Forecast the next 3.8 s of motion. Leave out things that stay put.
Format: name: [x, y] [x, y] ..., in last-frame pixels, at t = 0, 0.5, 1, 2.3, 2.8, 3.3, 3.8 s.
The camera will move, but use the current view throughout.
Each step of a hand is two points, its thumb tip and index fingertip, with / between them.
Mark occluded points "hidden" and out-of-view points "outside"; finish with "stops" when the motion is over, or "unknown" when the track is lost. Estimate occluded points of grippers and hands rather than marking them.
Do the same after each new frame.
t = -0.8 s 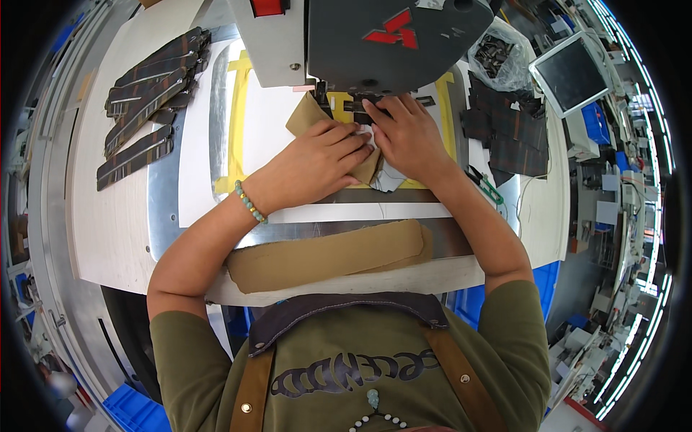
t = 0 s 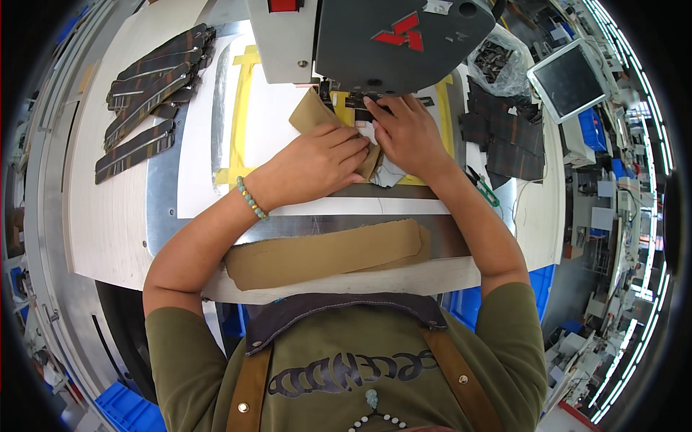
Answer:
tan fabric strip with dark plaid and white pieces attached: [342, 136] [343, 134] [343, 135] [339, 133] [336, 129] [329, 148] [332, 223]
left hand: [355, 180]/[367, 149] [356, 179]/[364, 153] [353, 181]/[365, 153] [325, 162]/[326, 142] [300, 98]/[294, 82] [312, 106]/[305, 95] [320, 173]/[316, 170]
right hand: [378, 125]/[372, 104] [379, 123]/[373, 103] [379, 124]/[372, 103] [377, 124]/[369, 104] [374, 122]/[368, 102] [368, 134]/[357, 118] [416, 211]/[403, 205]

